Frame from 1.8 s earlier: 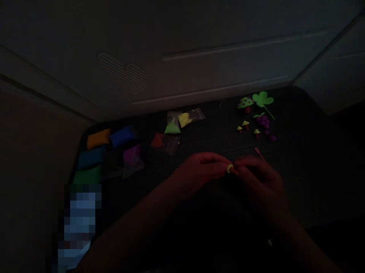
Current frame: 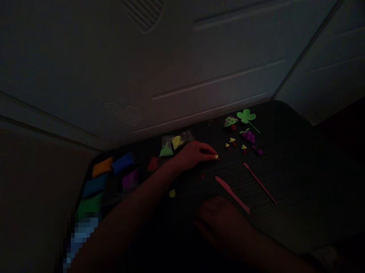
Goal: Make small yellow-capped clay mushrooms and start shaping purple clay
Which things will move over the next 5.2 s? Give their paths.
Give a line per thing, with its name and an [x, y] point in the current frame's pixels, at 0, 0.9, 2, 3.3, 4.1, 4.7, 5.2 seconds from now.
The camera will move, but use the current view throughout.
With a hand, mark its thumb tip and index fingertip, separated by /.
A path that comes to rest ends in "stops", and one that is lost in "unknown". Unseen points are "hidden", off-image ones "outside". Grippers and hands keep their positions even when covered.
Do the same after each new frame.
small piece of yellow clay: [172, 194] hidden [184, 194] [185, 192] [186, 191] [187, 189] [187, 193]
left hand: [216, 157]/[218, 156] [178, 190]/[184, 182] [176, 194]/[179, 183] [183, 196]/[184, 191] [182, 194]/[184, 189] [179, 197]/[183, 188] [179, 193]/[180, 190]
right hand: [198, 222]/[195, 221] [200, 222]/[195, 223] [182, 198]/[177, 196] [187, 201]/[185, 198] [185, 199]/[183, 194] [186, 196]/[187, 193] [181, 200]/[182, 187]

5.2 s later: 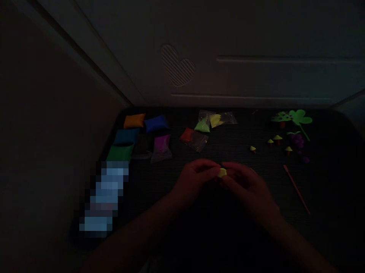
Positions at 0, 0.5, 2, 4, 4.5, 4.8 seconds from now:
small piece of yellow clay: [222, 172] [224, 172] [212, 165] hidden hidden outside
left hand: [220, 170]/[219, 167] [225, 181]/[225, 169] [217, 168]/[219, 160] unknown
right hand: [223, 178]/[221, 165] [226, 176]/[223, 171] [225, 179]/[229, 174] unknown

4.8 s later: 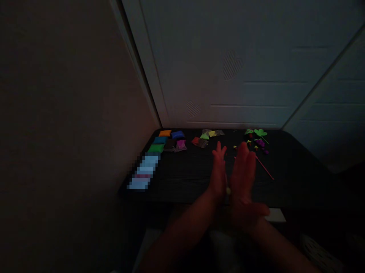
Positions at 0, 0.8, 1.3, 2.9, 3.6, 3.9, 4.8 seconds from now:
small piece of yellow clay: [229, 191] [228, 189] hidden [216, 157] [212, 149] [217, 145] [219, 145]
left hand: [213, 151]/[219, 143] [216, 152]/[220, 144] [220, 150]/[225, 142] [209, 146]/[222, 144] [211, 140]/[217, 142] [217, 144]/[217, 143] [217, 143]/[219, 144]
right hand: [239, 206]/[256, 155] [258, 196]/[248, 145] [244, 182]/[240, 144] [232, 131]/[227, 126] [215, 152]/[213, 149] [219, 148]/[217, 144] [219, 148]/[218, 143]

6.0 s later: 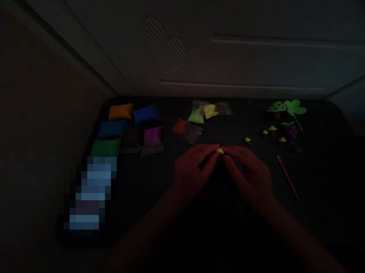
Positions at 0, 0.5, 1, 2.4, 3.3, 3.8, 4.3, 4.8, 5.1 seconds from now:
small piece of yellow clay: [220, 151] [220, 152] [215, 150] [222, 153] [225, 154] [225, 156] stops
left hand: [217, 155]/[222, 147] [218, 156]/[222, 148] [212, 154]/[214, 144] [219, 158]/[220, 148] [221, 155]/[224, 152] [221, 157]/[222, 153] [220, 157]/[223, 153] [221, 157]/[219, 147] [222, 162]/[220, 154]
right hand: [226, 161]/[218, 151] [226, 162]/[217, 150] [217, 172]/[216, 146] [226, 161]/[223, 152] [227, 158]/[225, 152] [228, 159]/[225, 156] [227, 161]/[225, 156] stops

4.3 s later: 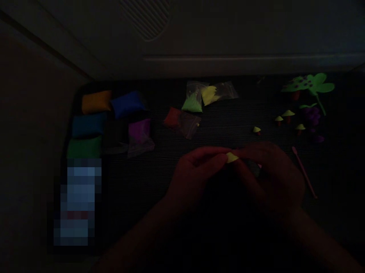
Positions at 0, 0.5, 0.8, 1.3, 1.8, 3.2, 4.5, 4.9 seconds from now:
left hand: [225, 157]/[228, 151] [225, 158]/[223, 143] [228, 164]/[225, 154] [225, 162]/[224, 154] [227, 158]/[226, 152] stops

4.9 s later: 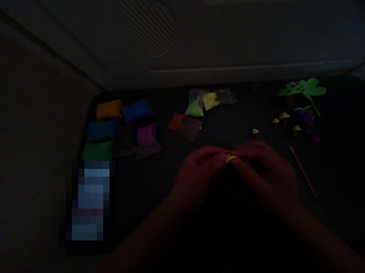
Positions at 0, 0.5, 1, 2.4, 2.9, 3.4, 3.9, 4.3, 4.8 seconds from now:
small piece of yellow clay: [230, 159] [231, 159] [230, 156] [231, 157] [227, 154] [225, 153] [227, 153] [227, 154] [230, 153]
left hand: [226, 155]/[226, 153] [227, 157]/[225, 155] [227, 158]/[225, 152] [225, 158]/[227, 152] [224, 154]/[222, 150] [219, 152]/[219, 149] [223, 155]/[224, 148] [224, 154]/[223, 149] [224, 163]/[217, 140]

